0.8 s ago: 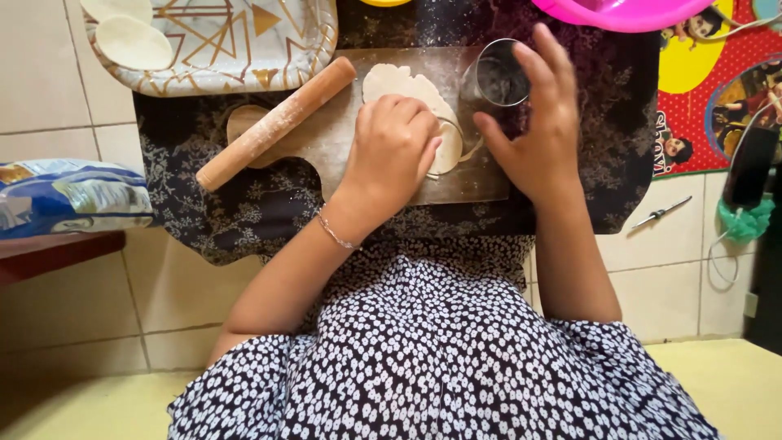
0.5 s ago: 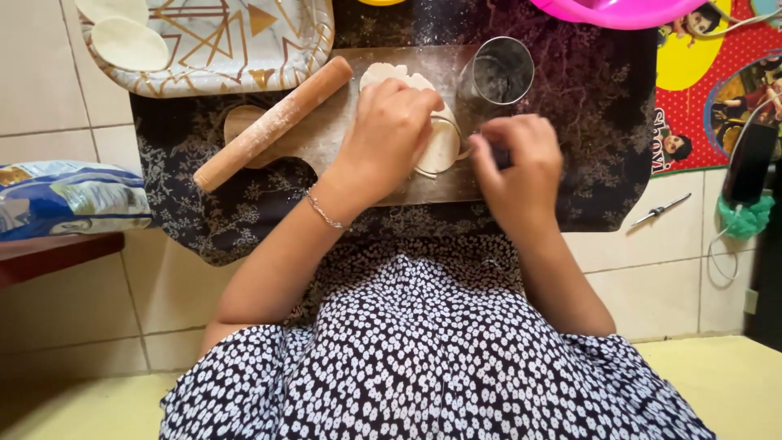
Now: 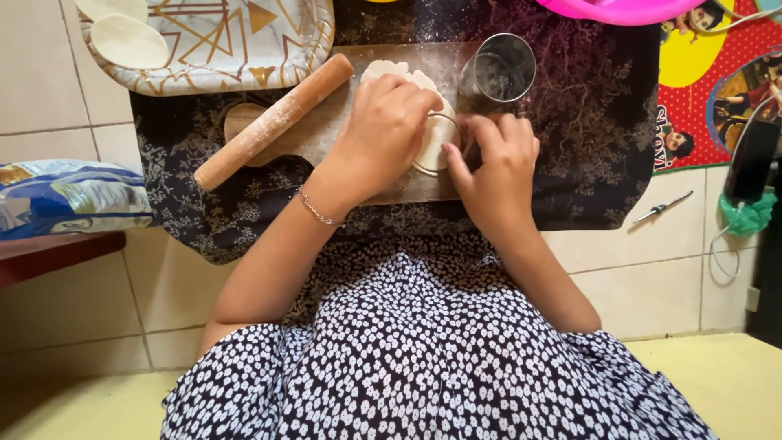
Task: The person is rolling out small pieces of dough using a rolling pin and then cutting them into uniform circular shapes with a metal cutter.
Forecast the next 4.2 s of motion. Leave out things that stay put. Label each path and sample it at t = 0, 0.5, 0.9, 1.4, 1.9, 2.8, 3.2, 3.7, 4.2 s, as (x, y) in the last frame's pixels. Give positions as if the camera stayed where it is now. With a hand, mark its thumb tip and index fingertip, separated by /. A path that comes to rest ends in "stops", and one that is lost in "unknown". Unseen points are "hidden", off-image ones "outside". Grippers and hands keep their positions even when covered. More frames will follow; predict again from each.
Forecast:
round metal cutter: (500, 70) (500, 70) (500, 70) (500, 70) (500, 70) (444, 141) stops
left hand: (425, 119)/(434, 107) (410, 129)/(410, 120) (418, 131)/(416, 128) (417, 131)/(417, 121) (417, 146)/(415, 133) (408, 150)/(409, 119) (408, 149)/(411, 128) stops
right hand: (448, 147)/(460, 124) (444, 138)/(447, 114) (440, 136)/(444, 122) (443, 152)/(449, 118) (436, 162)/(432, 146) (428, 160)/(447, 98) (427, 159)/(441, 100) (431, 161)/(424, 107) (430, 162)/(425, 108)

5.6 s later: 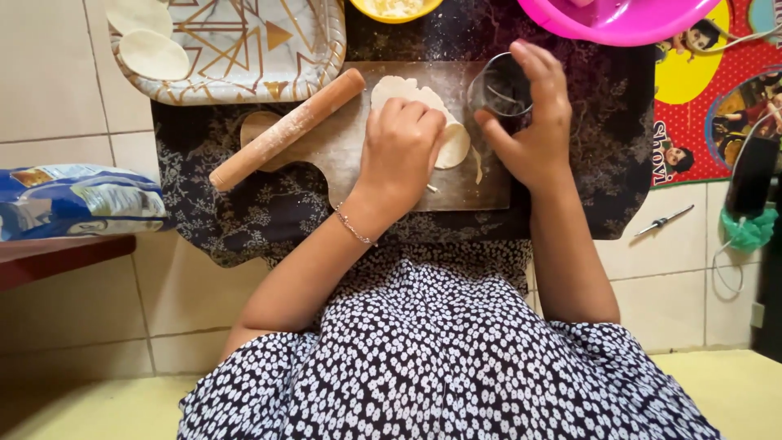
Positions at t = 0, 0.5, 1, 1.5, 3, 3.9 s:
round dough disc: (451, 145) (456, 159) (443, 148) (446, 139) (379, 121) hidden
left hand: (445, 131)/(440, 125) (449, 152)/(455, 141) (429, 138)/(432, 122) (416, 135)/(415, 115) (383, 116)/(389, 95) outside
right hand: (482, 113)/(515, 48) (475, 161)/(491, 126) (459, 137)/(461, 127) (460, 130)/(465, 119) (513, 136)/(485, 106) (542, 78)/(538, 51)

